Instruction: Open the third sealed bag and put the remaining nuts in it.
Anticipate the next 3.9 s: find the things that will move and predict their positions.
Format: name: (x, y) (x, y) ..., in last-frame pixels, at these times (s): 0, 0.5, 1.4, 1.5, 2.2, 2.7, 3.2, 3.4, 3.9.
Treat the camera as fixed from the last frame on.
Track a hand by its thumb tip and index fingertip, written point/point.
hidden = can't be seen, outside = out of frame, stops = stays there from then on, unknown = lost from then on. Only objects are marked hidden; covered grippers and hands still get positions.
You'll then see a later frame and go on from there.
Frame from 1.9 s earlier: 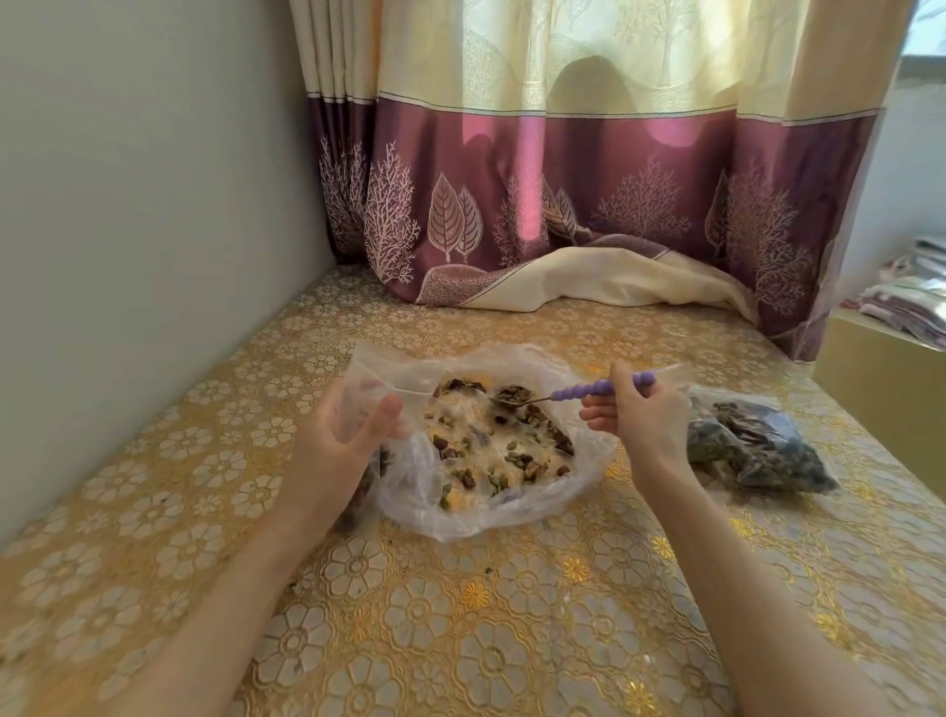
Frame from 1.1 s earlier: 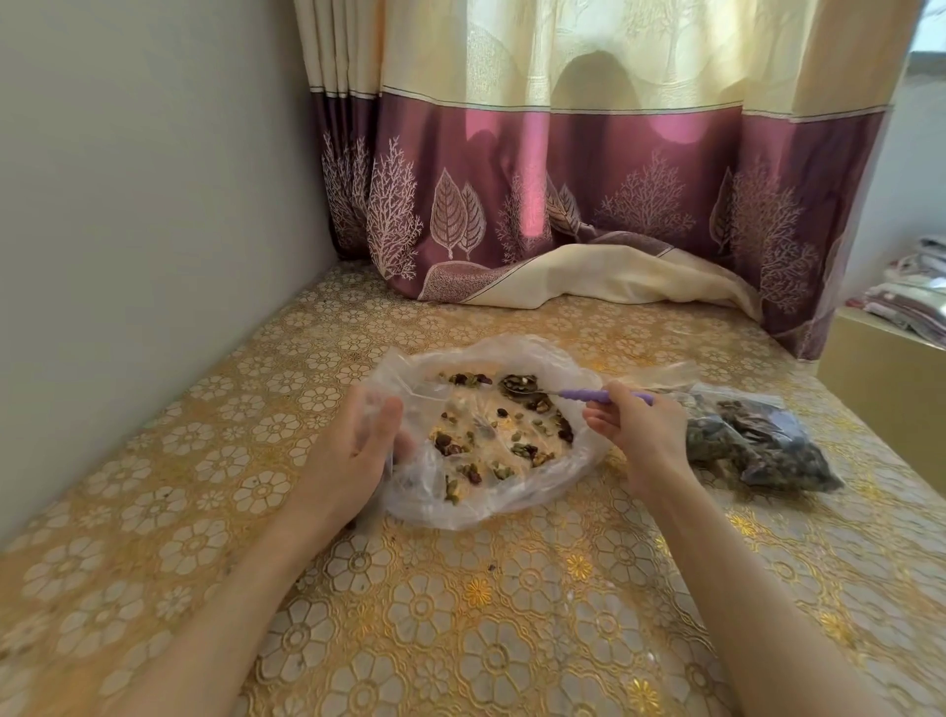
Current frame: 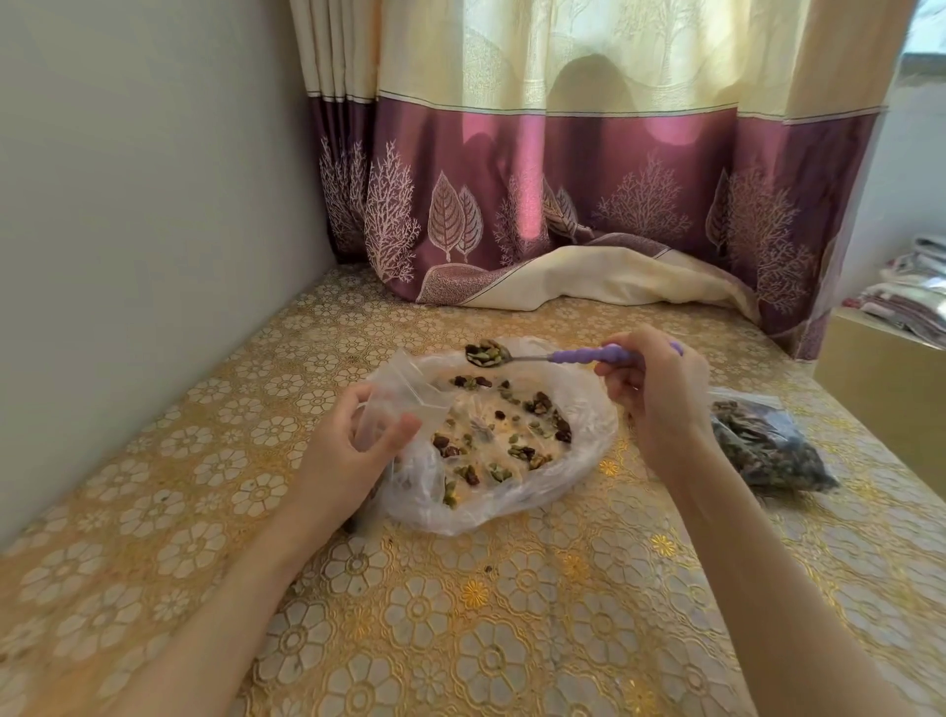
purple-handled metal spoon: (569, 356) (483, 361) (587, 358) (578, 364) (598, 375) (602, 405) (591, 438) (593, 440) (553, 348)
left hand: (422, 416)/(403, 390) (426, 409)/(405, 392) (412, 402)/(396, 392) (411, 409)/(401, 394) (409, 414)/(404, 405) (409, 413)/(405, 405) (407, 411)/(405, 401) (407, 413)/(403, 404) (440, 431)/(419, 412)
right hand: (615, 348)/(608, 360) (528, 339)/(512, 343) (609, 337)/(596, 338) (594, 350)/(579, 348) (629, 321)/(621, 340) (632, 340)/(622, 368) (617, 377)/(616, 409) (623, 385)/(621, 415) (616, 293)/(598, 328)

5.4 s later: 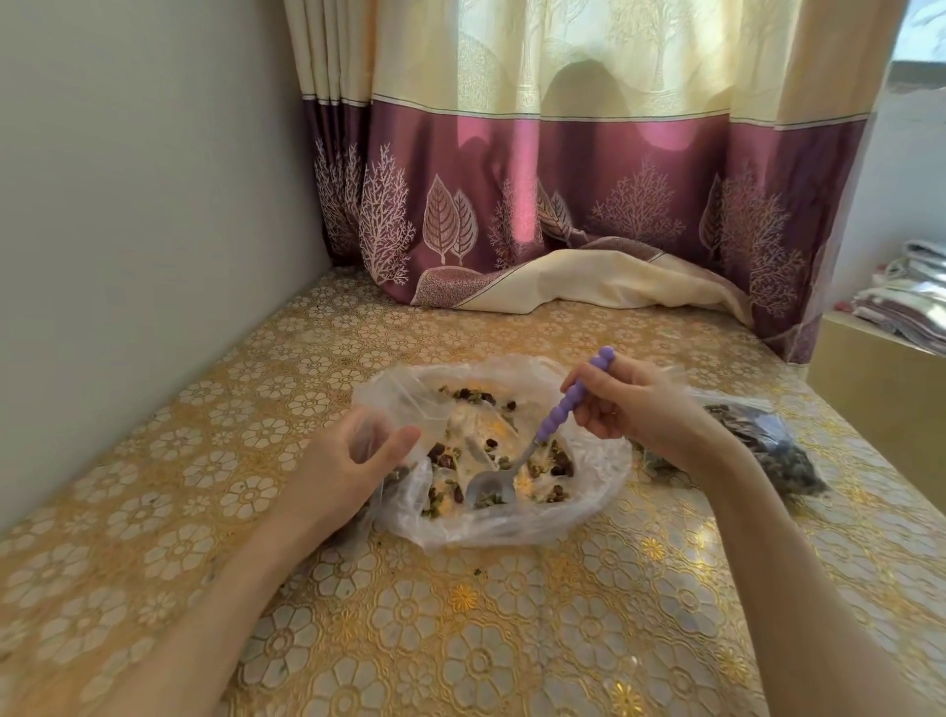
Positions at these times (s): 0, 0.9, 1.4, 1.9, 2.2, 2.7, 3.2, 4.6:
purple-handled metal spoon: (544, 432) (570, 374) (481, 348) (537, 311) (525, 415) (497, 448) (511, 449) (532, 420)
partly filled clear zip bag: (375, 455) (390, 452) (384, 451) (349, 449) (337, 439) (342, 447) (343, 448) (367, 454)
left hand: (418, 432)/(395, 449) (432, 445)/(398, 441) (437, 440)/(414, 419) (382, 387)/(372, 380) (354, 376)/(351, 372) (356, 388)/(365, 411) (357, 385)/(372, 413) (394, 417)/(383, 399)
right hand: (575, 365)/(562, 391) (625, 322)/(609, 354) (527, 286)/(519, 333) (616, 265)/(577, 302) (550, 339)/(550, 375) (528, 387)/(522, 421) (540, 392)/(536, 423) (580, 383)/(566, 400)

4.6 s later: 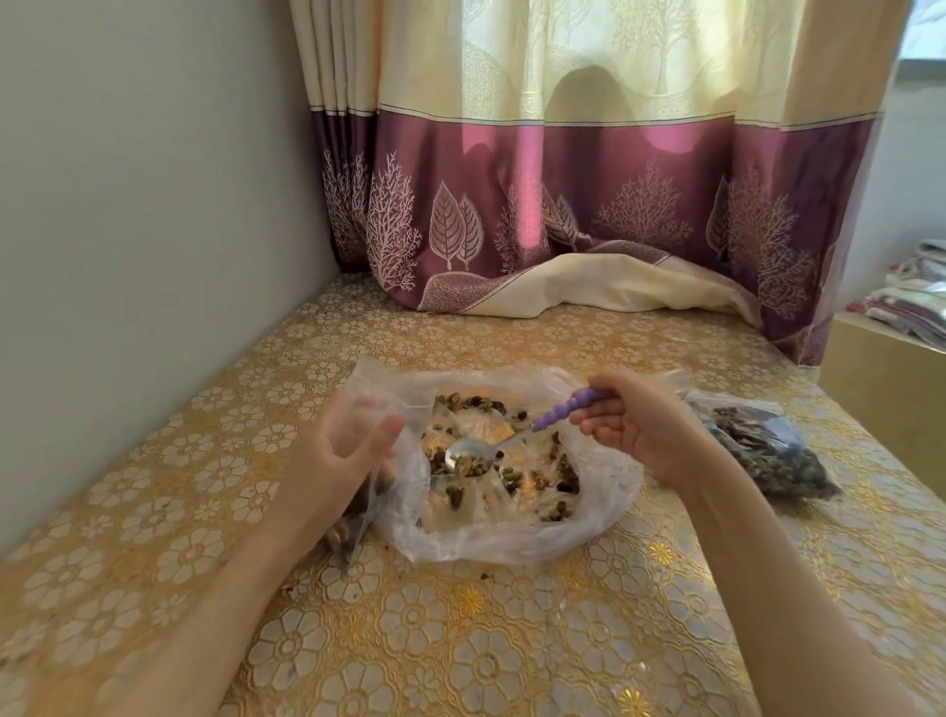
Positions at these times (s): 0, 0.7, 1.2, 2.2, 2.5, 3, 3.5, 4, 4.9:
purple-handled metal spoon: (538, 424) (461, 351) (521, 402) (491, 434) (507, 416) (523, 356) (444, 361) (525, 395) (487, 412)
partly filled clear zip bag: (374, 458) (365, 463) (352, 461) (357, 463) (359, 462) (370, 463) (362, 466) (337, 463) (368, 462)
left hand: (400, 421)/(390, 404) (401, 413)/(386, 396) (364, 401)/(371, 422) (362, 404)/(378, 426) (369, 405)/(376, 435) (403, 424)/(394, 415) (406, 407)/(391, 393) (342, 383)/(343, 381) (385, 416)/(373, 454)
right hand: (586, 387)/(572, 404) (520, 310)/(494, 336) (559, 350)/(545, 382) (533, 413)/(506, 436) (556, 394)/(533, 411) (588, 319)/(560, 348) (495, 322)/(473, 350) (572, 345)/(554, 375) (526, 369)/(509, 399)

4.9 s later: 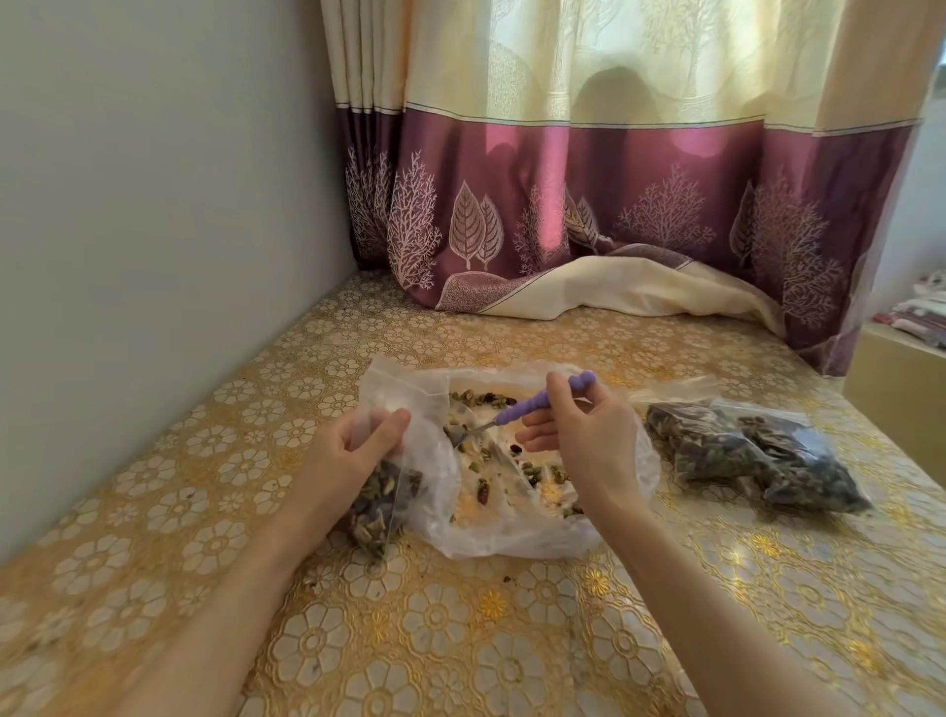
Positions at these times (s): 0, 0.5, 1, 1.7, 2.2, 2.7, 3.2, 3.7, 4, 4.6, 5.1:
purple-handled metal spoon: (511, 414) (508, 408) (484, 416) (544, 357) (459, 370) (499, 330) (540, 371) (508, 387) (483, 382) (487, 403) (521, 345)
partly filled clear zip bag: (392, 460) (389, 458) (393, 459) (395, 461) (388, 461) (389, 460) (340, 426) (346, 438) (352, 441) (369, 443) (375, 444)
left hand: (411, 415)/(396, 452) (402, 409)/(404, 420) (406, 415)/(409, 436) (422, 423)/(420, 442) (425, 422)/(405, 401) (424, 409)/(404, 384) (334, 373)/(339, 361) (347, 380)/(358, 385) (350, 392)/(375, 418) (383, 406)/(379, 405) (417, 452)/(384, 404)
right hand: (552, 371)/(534, 402) (542, 372)/(528, 401) (517, 392)/(484, 419) (609, 328)/(577, 351) (508, 334)/(491, 362) (570, 300)/(545, 313) (589, 338)/(565, 364) (531, 363)/(514, 389) (514, 349)/(493, 382) (530, 388)/(504, 402) (580, 317)/(556, 341)

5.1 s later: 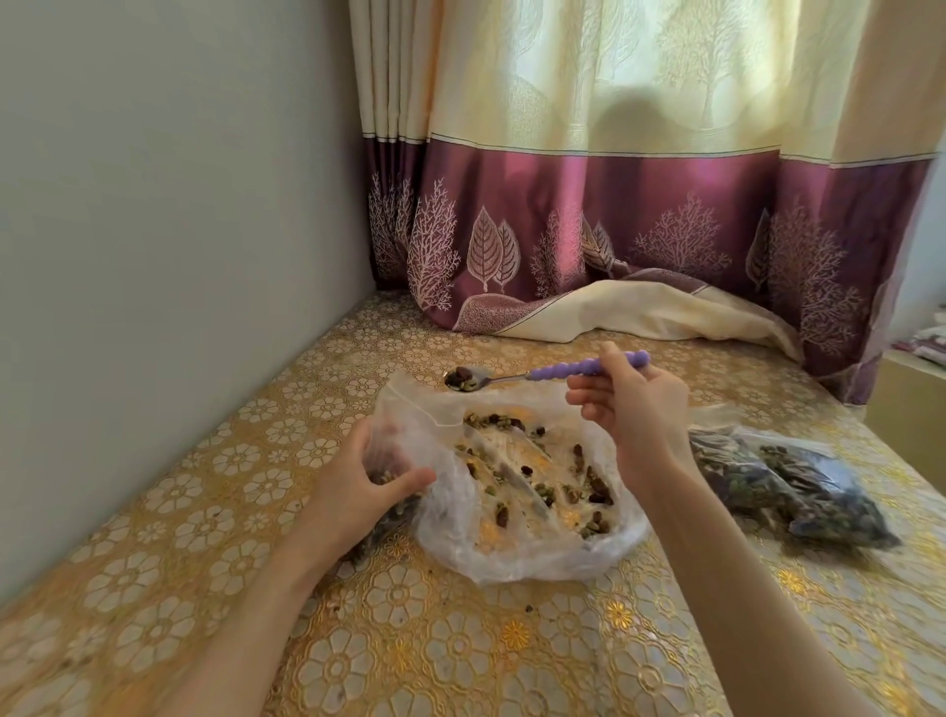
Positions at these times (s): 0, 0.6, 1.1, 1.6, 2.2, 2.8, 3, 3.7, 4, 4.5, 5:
purple-handled metal spoon: (544, 373) (498, 366) (583, 402) (583, 418) (546, 400) (512, 396) (512, 396) (521, 394) (517, 401) (485, 405) (506, 415)
partly filled clear zip bag: (399, 467) (400, 468) (402, 470) (404, 473) (420, 468) (428, 472) (428, 471) (430, 468) (429, 468) (425, 467) (416, 463)
wide white plastic bag of loose nuts: (531, 482) (531, 482) (531, 482) (531, 482) (517, 454) (508, 442) (507, 442) (511, 439) (505, 439) (498, 436) (492, 438)
left hand: (440, 477)/(408, 428) (440, 477)/(399, 423) (442, 479)/(418, 430) (443, 481)/(422, 419) (456, 488)/(451, 436) (455, 484)/(454, 458) (455, 484)/(455, 458) (452, 480)/(445, 467) (450, 480)/(433, 472) stops
right hand: (603, 346)/(579, 370) (548, 344)/(529, 359) (626, 362)/(606, 393) (630, 381)/(609, 407) (586, 370)/(565, 394) (554, 368)/(532, 394) (553, 367)/(532, 392) (554, 388)/(548, 389) (551, 395)/(528, 401) (518, 388)/(496, 405) (553, 401)/(538, 411)

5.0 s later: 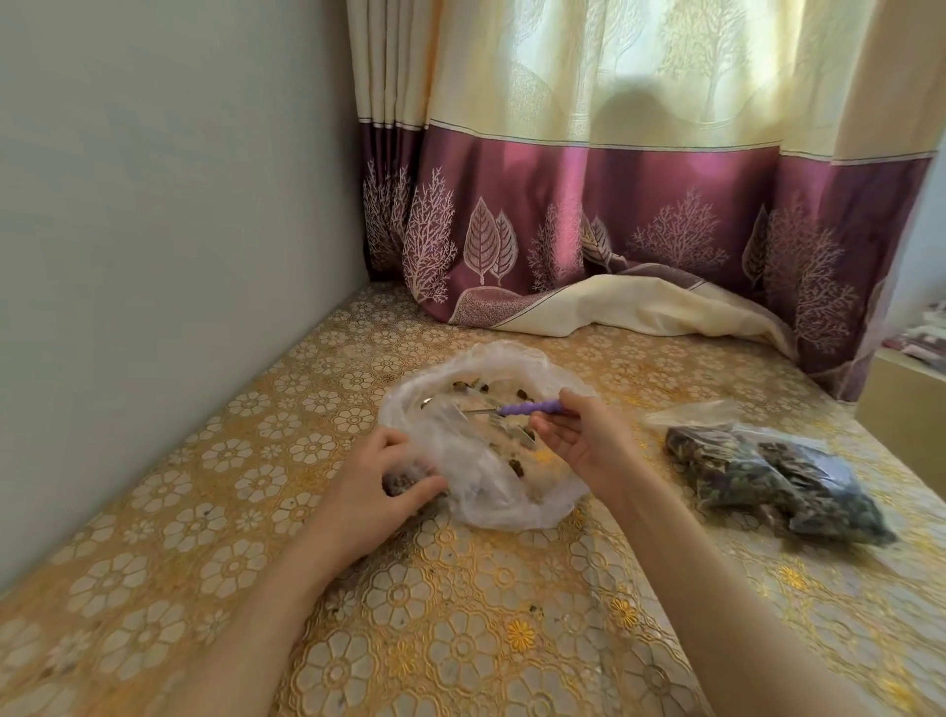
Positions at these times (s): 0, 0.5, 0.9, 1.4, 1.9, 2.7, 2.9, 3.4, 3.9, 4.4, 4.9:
purple-handled metal spoon: (507, 411) (539, 373) (508, 349) (630, 428) (661, 452) (639, 444) (641, 437) (625, 430) (565, 393) (590, 379) (596, 421)
partly filled clear zip bag: (415, 460) (406, 468) (396, 462) (405, 473) (443, 478) (446, 478) (447, 477) (438, 477) (427, 482) (429, 486) (438, 482)
left hand: (447, 478)/(437, 467) (439, 467)/(430, 465) (426, 449)/(421, 447) (429, 427)/(436, 440) (469, 475)/(450, 475) (467, 476)/(447, 479) (468, 477)/(449, 480) (465, 466)/(441, 477) (454, 452)/(435, 467) (475, 475)/(455, 448) (474, 471)/(468, 469)
right hand: (555, 396)/(540, 408) (601, 334)/(580, 363) (569, 311)/(549, 336) (690, 390)/(666, 418) (725, 413)/(699, 440) (698, 421)/(667, 443) (695, 419)/(664, 438) (674, 418)/(646, 429) (628, 356)/(605, 384) (653, 361)/(631, 368) (649, 395)/(621, 418)

